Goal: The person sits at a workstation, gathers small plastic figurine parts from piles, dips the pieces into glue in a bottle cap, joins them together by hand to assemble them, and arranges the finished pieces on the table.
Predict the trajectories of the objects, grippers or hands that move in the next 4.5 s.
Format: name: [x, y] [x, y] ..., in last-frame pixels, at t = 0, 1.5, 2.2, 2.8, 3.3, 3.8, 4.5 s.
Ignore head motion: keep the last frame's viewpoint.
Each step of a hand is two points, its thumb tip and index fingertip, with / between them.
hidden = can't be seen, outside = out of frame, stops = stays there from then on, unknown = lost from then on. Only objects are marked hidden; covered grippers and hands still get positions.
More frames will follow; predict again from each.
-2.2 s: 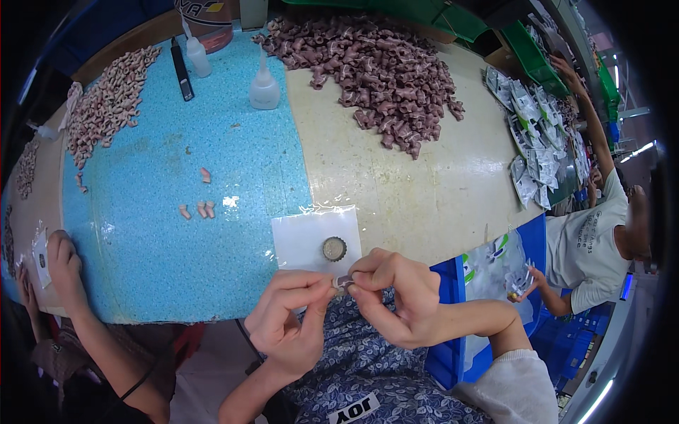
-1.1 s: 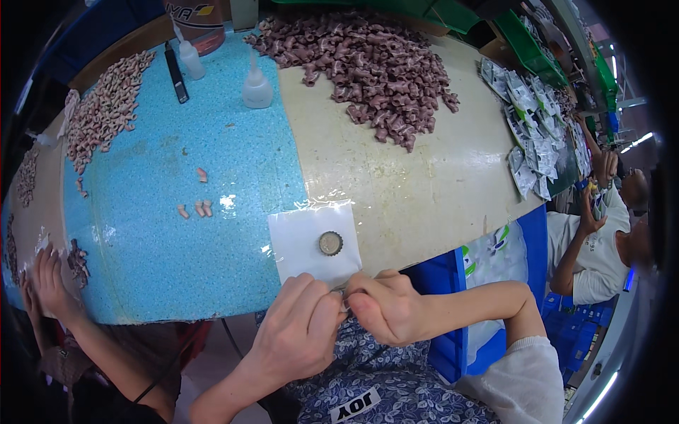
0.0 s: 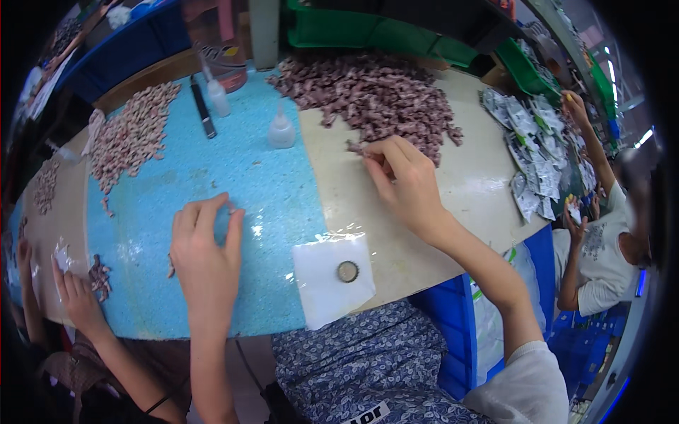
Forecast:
purple figurine body: [358, 149] [360, 275] [373, 287] [361, 301] [363, 297] [357, 310] [271, 290]
pink figurine tail piece: [231, 207] [324, 294] [350, 294] [349, 305] [349, 303] [351, 313] [263, 298]
left hand: [229, 218]/[224, 204] [322, 301]/[318, 285] [344, 305]/[338, 293] [351, 308]/[338, 299] [349, 307]/[337, 293] [352, 314]/[349, 307] [198, 264]/[193, 266]
right hand: [366, 167]/[368, 161] [368, 284]/[369, 279] [378, 289]/[384, 282] [369, 304]/[380, 304] [358, 307]/[365, 279] [353, 313]/[360, 303] [372, 157]/[366, 143]

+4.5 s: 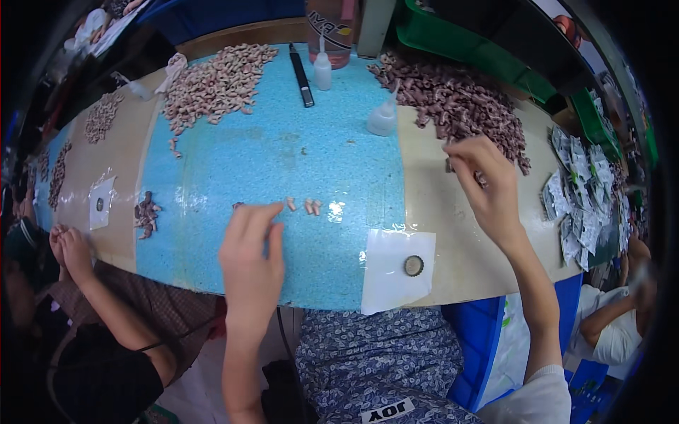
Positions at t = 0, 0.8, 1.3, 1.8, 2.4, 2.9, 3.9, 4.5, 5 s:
purple figurine body: [347, 261] [259, 210] stops
pink figurine tail piece: [344, 268] [255, 220] stops
purple figurine body: [449, 152] [422, 267] [418, 267] [435, 281] [425, 288] [421, 292] [333, 256] [301, 237] [274, 221]
pink figurine tail piece: [291, 205] [396, 285] [402, 282] [416, 281] [418, 288] [417, 288] hidden hidden hidden
purple figurine body: hidden hidden hidden hidden hidden hidden hidden [448, 168] [423, 266]
pink figurine tail piece: [309, 207] [309, 207] [309, 207] [309, 207] [309, 207] [309, 207] [309, 207] [311, 205] [286, 210]
left hand: [263, 223]/[257, 223] [386, 290]/[389, 279] [393, 288]/[391, 280] [404, 290]/[404, 279] [407, 296]/[403, 288] [403, 295]/[400, 292] [323, 269]/[322, 264] [306, 213]/[312, 192] [281, 219]/[281, 200]
right hand: [454, 162]/[453, 148] [424, 277]/[432, 270] [422, 281]/[426, 274] [439, 284]/[447, 277] [431, 294]/[442, 290] [424, 299]/[438, 283] [411, 236]/[424, 220] [456, 175]/[454, 165] [431, 278]/[436, 266]

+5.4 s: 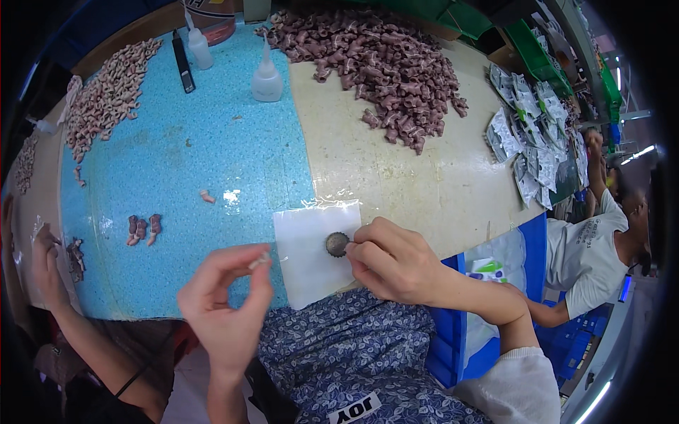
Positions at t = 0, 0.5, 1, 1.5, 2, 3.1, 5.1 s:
purple figurine body: [349, 245] [353, 249] [362, 265] [353, 275] [359, 278] [160, 222] [159, 223]
pink figurine tail piece: [260, 262] [322, 266] [344, 267] [344, 278] [346, 282] [157, 236] [154, 239]
purple figurine body: hidden hidden hidden hidden hidden [370, 121] [358, 270]
pink figurine tail piece: [207, 197] [207, 197] [207, 197] [207, 197] [207, 197] [207, 197] [345, 275]
left hand: [257, 265]/[251, 246] [318, 273]/[315, 263] [335, 277]/[331, 267] [337, 282]/[332, 280] [344, 281]/[338, 271] [166, 237]/[158, 255] [337, 282]/[331, 267]
right hand: [358, 260]/[359, 253] [364, 261]/[366, 253] [369, 267]/[383, 261] [356, 282]/[375, 281] [352, 278]/[367, 271] [374, 127]/[381, 116] [366, 275]/[374, 266]

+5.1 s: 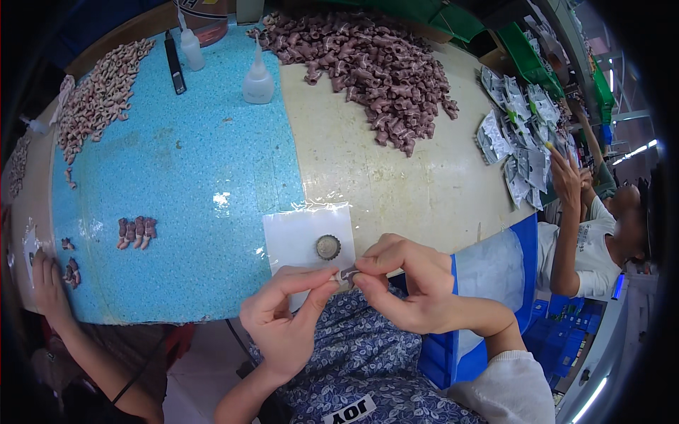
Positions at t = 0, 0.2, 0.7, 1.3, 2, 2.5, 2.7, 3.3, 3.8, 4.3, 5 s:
purple figurine body: [350, 273] [345, 282] [352, 288] [164, 227] [109, 239] stops
pink figurine tail piece: [336, 278] [335, 284] [346, 291] [171, 235] [115, 244] [115, 244] [115, 244] hidden hidden hidden hidden
handful of pink figurine pieces: hidden hidden hidden hidden [101, 120] [121, 114] [146, 121] [188, 167] [188, 167] [217, 171] [210, 151]
squat translucent glue bottle: [257, 86] [257, 86] [257, 86] [257, 86] [257, 86] [257, 86] [257, 86] [257, 86] [257, 86] [257, 86] [238, 54]
left hand: [329, 284]/[322, 270] [331, 288]/[323, 281] [342, 296]/[337, 293] [177, 246]/[167, 236] [94, 139]/[66, 150] [124, 111]/[111, 115] [150, 118]/[143, 116] [106, 149]/[80, 156] [155, 130]/[150, 114] [201, 147]/[194, 123] [207, 143]/[213, 117]
right hand: [357, 278]/[366, 268] [351, 285]/[361, 280] [345, 289]/[355, 285] [400, 217]/[407, 219] [125, 134]/[121, 97] [131, 113]/[132, 104] [155, 125]/[156, 118] [148, 111]/[142, 94] [157, 126]/[155, 124] [216, 141]/[206, 137] [238, 71]/[247, 44]

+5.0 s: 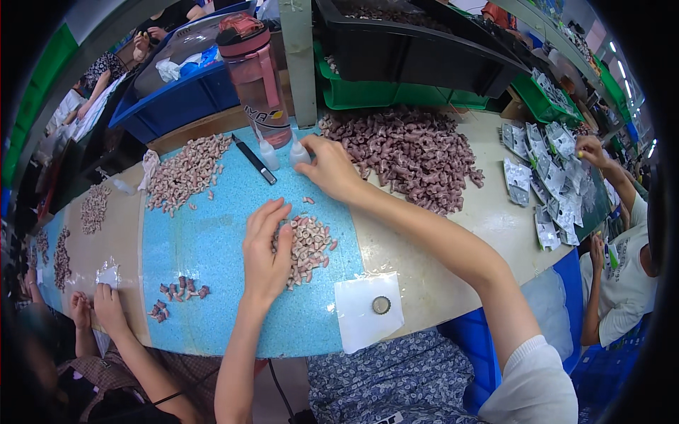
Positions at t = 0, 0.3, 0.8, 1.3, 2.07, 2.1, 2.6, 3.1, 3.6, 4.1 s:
purple figurine body: hidden hidden hidden hidden hidden hidden [331, 179] [319, 188] [405, 251] [391, 308]
pink figurine tail piece: [309, 200] [309, 200] [309, 200] [309, 200] [309, 200] [309, 200] [309, 200] [303, 200] [309, 299] [352, 320]
left hand: [287, 231]/[290, 211] outside [336, 385]/[359, 376] [292, 281]/[277, 257] [347, 207]/[356, 186] [349, 209]/[356, 187] [290, 260]/[291, 244] [297, 202]/[300, 192] [305, 304]/[304, 291] [349, 329]/[344, 318]
right hand: [301, 169]/[304, 146] [350, 204]/[352, 192] [346, 165]/[347, 158] [364, 201]/[361, 193] [398, 211]/[399, 200] [382, 197]/[383, 186] [337, 175]/[336, 169] [333, 194]/[327, 183] [408, 256]/[408, 244] [397, 313]/[396, 306]

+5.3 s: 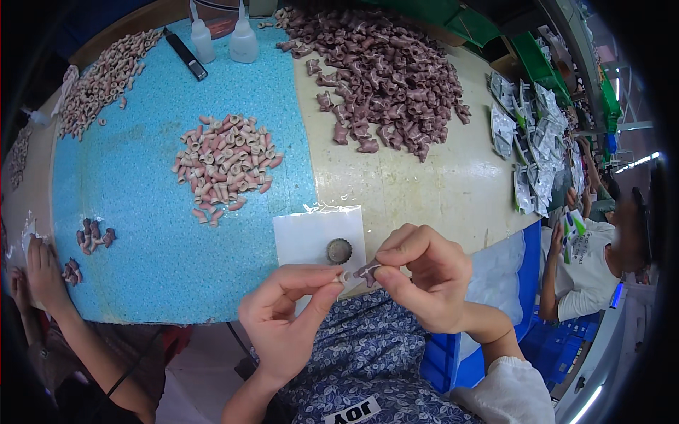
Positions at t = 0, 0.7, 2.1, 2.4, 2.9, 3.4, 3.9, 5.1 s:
purple figurine body: [368, 272] [344, 286] [126, 238] stops
pink figurine tail piece: [344, 277] [339, 292] [122, 253] stops
purple figurine body: [367, 146] [367, 146] [352, 256] [352, 254] [355, 258] [366, 275] [357, 285] [133, 232]
pink figurine tail piece: [199, 215] [199, 215] [204, 217] [210, 252] [310, 276] [348, 278] [348, 288] [128, 246]
left hand: [334, 287]/[328, 271] [331, 294]/[327, 297] [195, 226]/[194, 217] [205, 252]/[200, 249] [309, 280]/[309, 264] [340, 286]/[334, 274] [343, 291]/[333, 289] [219, 232]/[209, 223]
right hand: [378, 272]/[383, 261] [357, 292]/[371, 292] [361, 261]/[363, 255] [363, 260]/[365, 261] [367, 267]/[370, 261] [374, 277]/[387, 269] [367, 282]/[382, 290] [362, 149]/[368, 143]

